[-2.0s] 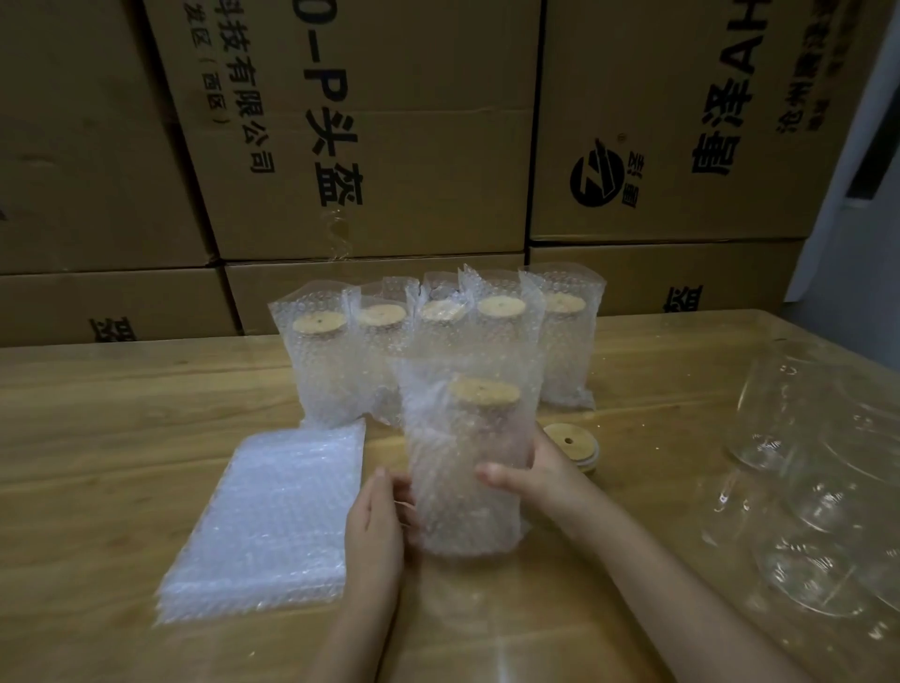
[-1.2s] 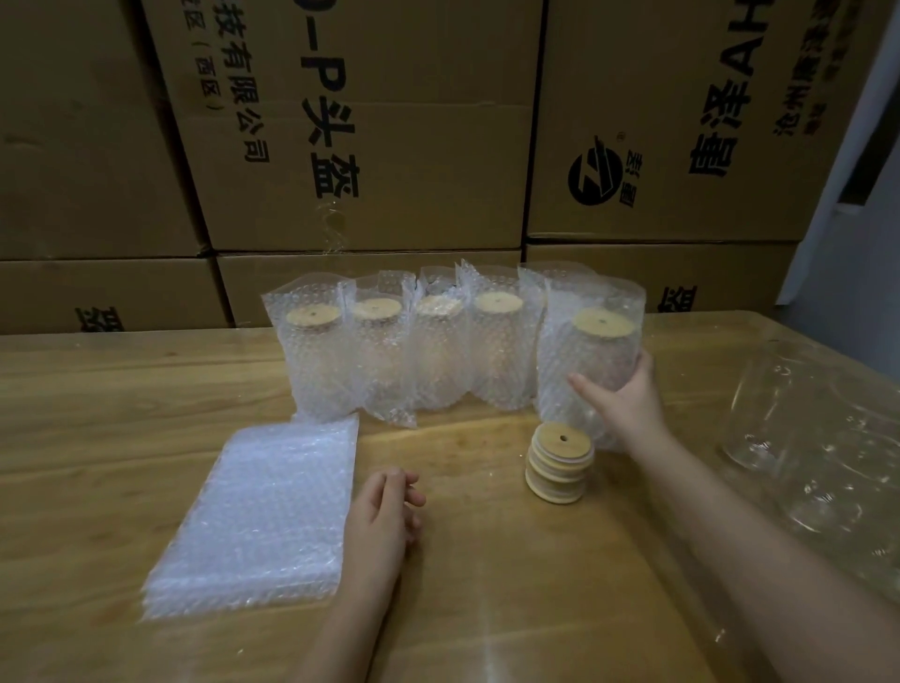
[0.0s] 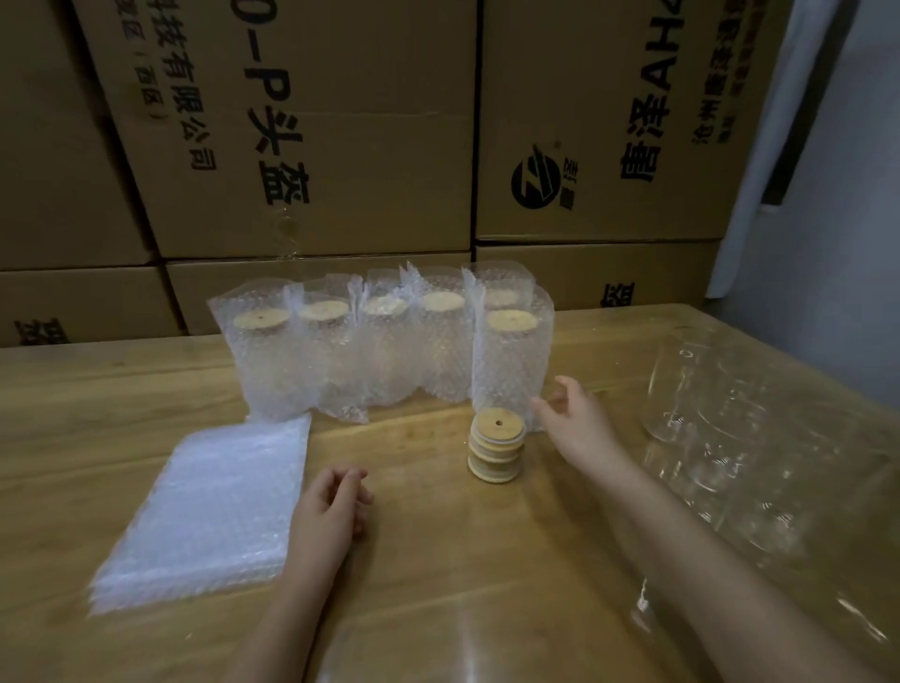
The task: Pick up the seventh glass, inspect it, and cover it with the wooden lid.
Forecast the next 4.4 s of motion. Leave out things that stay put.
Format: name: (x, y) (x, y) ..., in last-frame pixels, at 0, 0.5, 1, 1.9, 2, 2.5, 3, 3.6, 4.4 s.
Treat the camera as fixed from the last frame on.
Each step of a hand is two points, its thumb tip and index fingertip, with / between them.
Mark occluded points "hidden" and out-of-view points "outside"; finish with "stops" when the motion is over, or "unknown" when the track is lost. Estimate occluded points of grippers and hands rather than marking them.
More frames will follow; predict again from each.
clear drinking glass: hidden (707, 504) (546, 355) (383, 447) (385, 448) (390, 467) (390, 469) (388, 459) (373, 458)
left hand: (352, 472)/(368, 477) (353, 474)/(369, 479) (361, 465)/(383, 466) (326, 448)/(341, 441) (338, 452)/(335, 434) (358, 465)/(329, 429) (322, 448)/(350, 448) (318, 442)/(335, 432) (300, 442)/(332, 436)
right hand: (529, 394)/(554, 375) (646, 435)/(669, 407) (572, 372)/(544, 346) (436, 482)/(446, 431) (436, 483)/(448, 431) (442, 473)/(459, 414) (443, 470)/(452, 419) (430, 475)/(428, 482) (433, 475)/(431, 426)

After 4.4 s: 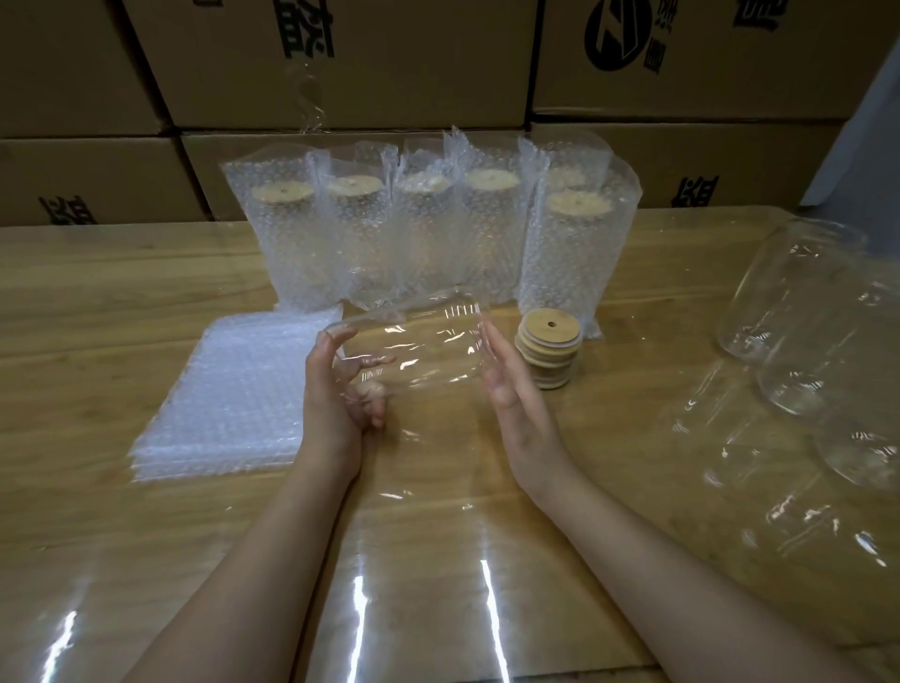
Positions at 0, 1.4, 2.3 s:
clear drinking glass: (412, 349) (440, 375) (410, 398)
left hand: (330, 328)/(365, 326) (378, 349)/(382, 324) (332, 342)/(373, 332)
right hand: (480, 374)/(477, 321) (520, 340)/(489, 344) (440, 445)/(444, 362)

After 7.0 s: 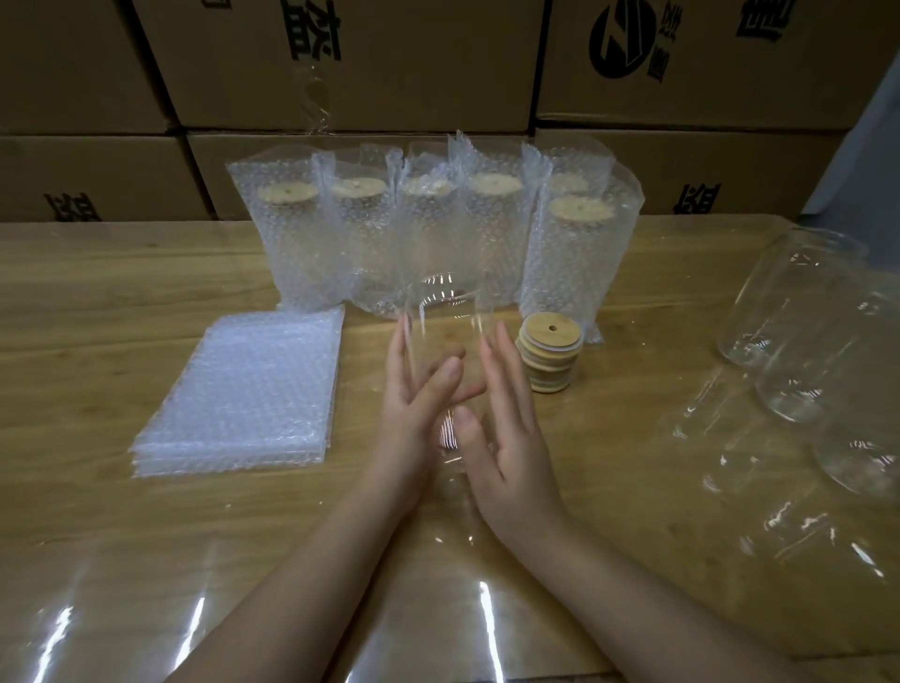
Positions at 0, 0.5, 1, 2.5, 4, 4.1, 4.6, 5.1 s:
clear drinking glass: hidden (472, 381) (496, 440) (458, 361) (476, 367) (475, 363) (462, 358) (463, 358)
round wooden lid: (551, 330) (551, 330) (551, 330) (551, 330) (549, 340) (551, 340) (575, 284) (467, 280)

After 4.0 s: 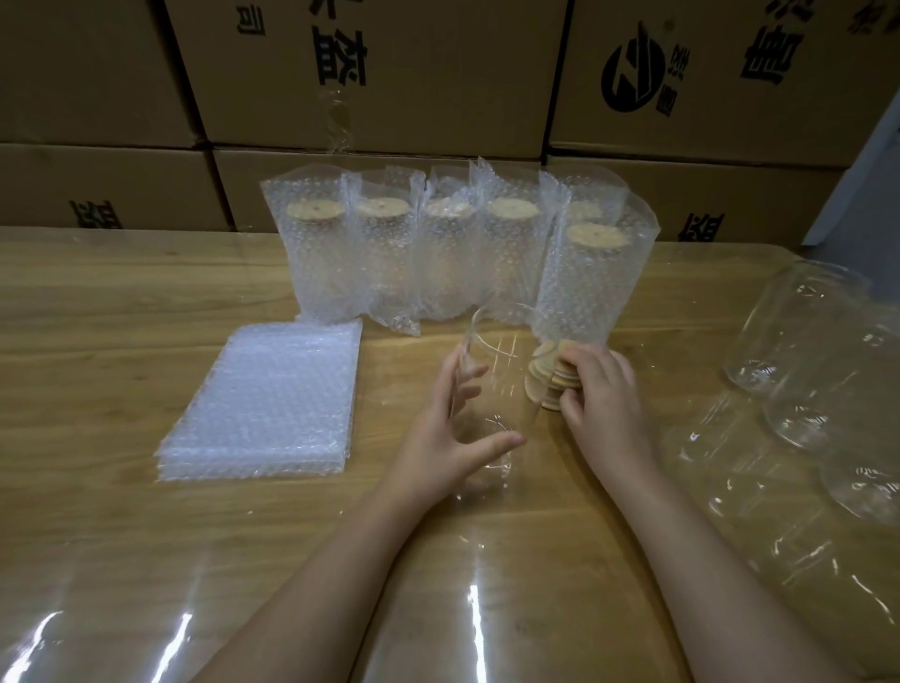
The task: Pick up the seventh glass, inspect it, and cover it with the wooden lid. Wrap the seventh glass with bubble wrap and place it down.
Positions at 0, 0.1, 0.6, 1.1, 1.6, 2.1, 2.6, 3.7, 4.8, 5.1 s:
clear drinking glass: (495, 383) (494, 380) (483, 374) (483, 374) (480, 380) (493, 382) (494, 379) (479, 387) (484, 362) (484, 362)
round wooden lid: (565, 359) (567, 360) (598, 308) (493, 300) (481, 312) (507, 316) (504, 317) (482, 321) (487, 308) (487, 308)
bubble wrap pouch: (270, 394) (270, 394) (270, 394) (270, 394) (270, 394) (270, 394) (270, 394) (269, 392) (410, 223) (452, 188)
left hand: (522, 440)/(465, 342) (521, 438)/(462, 341) (516, 420)/(449, 328) (518, 417)/(452, 331) (506, 409)/(452, 336) (566, 311)/(539, 288) (519, 280)/(544, 298) (362, 375)/(320, 362) (264, 146)/(307, 154) (304, 169)/(236, 80)
right hand: (572, 394)/(562, 356) (576, 395)/(566, 360) (597, 323)/(617, 296) (516, 287)/(509, 259) (507, 296)/(473, 291) (447, 391)/(494, 319) (461, 386)/(499, 324) (507, 363)/(478, 372) (457, 262)/(482, 153) (528, 215)/(498, 221)

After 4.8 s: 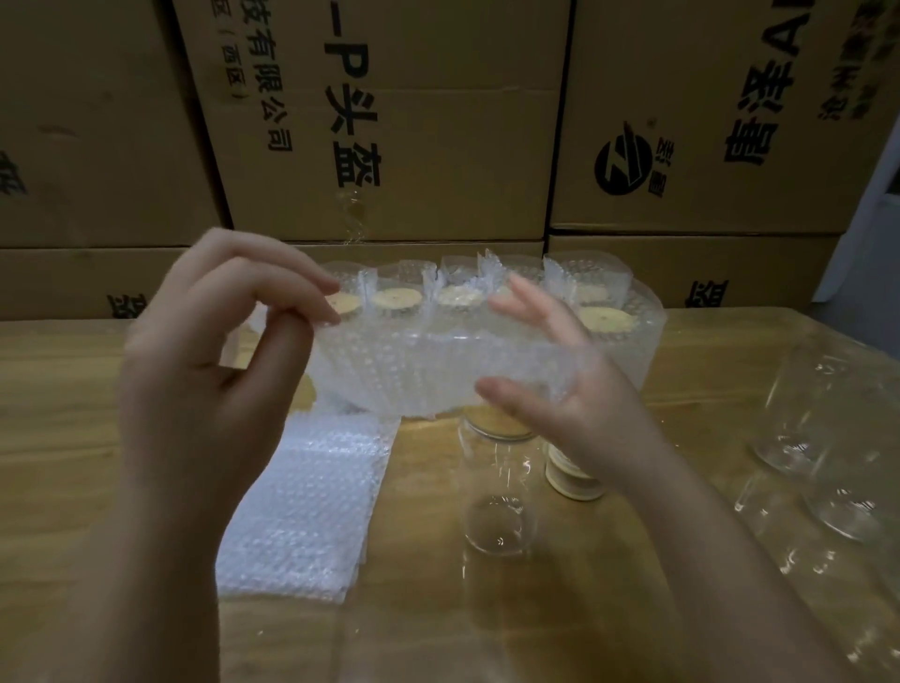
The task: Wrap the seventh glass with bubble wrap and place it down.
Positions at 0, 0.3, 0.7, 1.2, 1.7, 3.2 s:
bubble wrap pouch: (429, 363) (472, 330) (496, 360) (475, 350) (461, 393) (474, 467)
left hand: (294, 292)/(334, 302) (329, 300)/(271, 229) (386, 392)/(402, 368) (304, 344)/(309, 308) (334, 377)/(348, 371) (477, 362)/(491, 400)
right hand: (473, 380)/(492, 275) (540, 340)/(511, 343) (584, 331)/(573, 356) (582, 332)/(581, 288) (563, 355)/(548, 352) (469, 377)/(460, 346)

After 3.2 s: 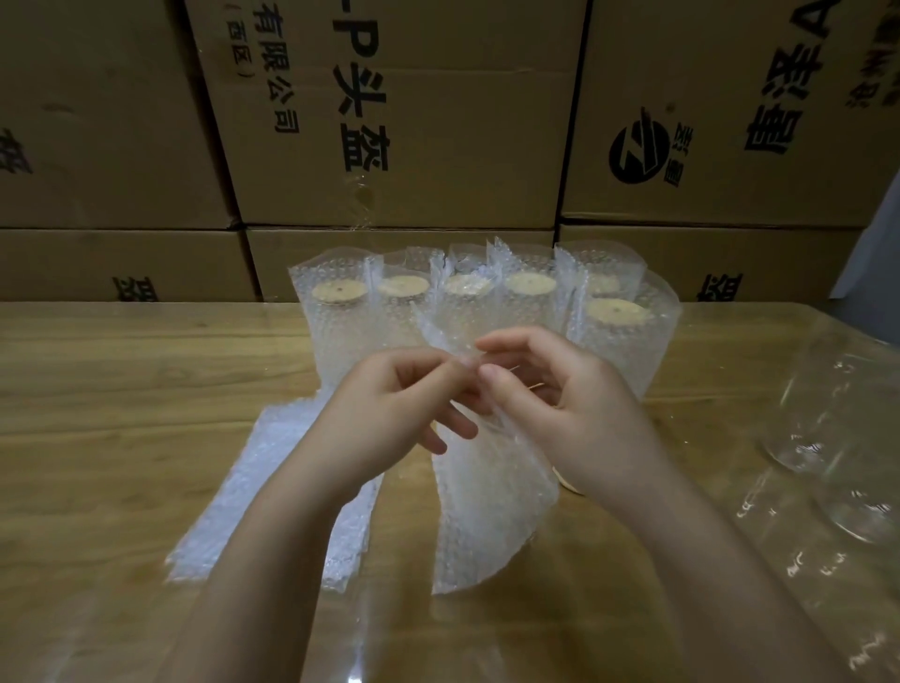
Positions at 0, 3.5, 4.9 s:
clear drinking glass: (512, 480) (512, 480) (556, 240)
bubble wrap pouch: (485, 465) hidden (444, 396)

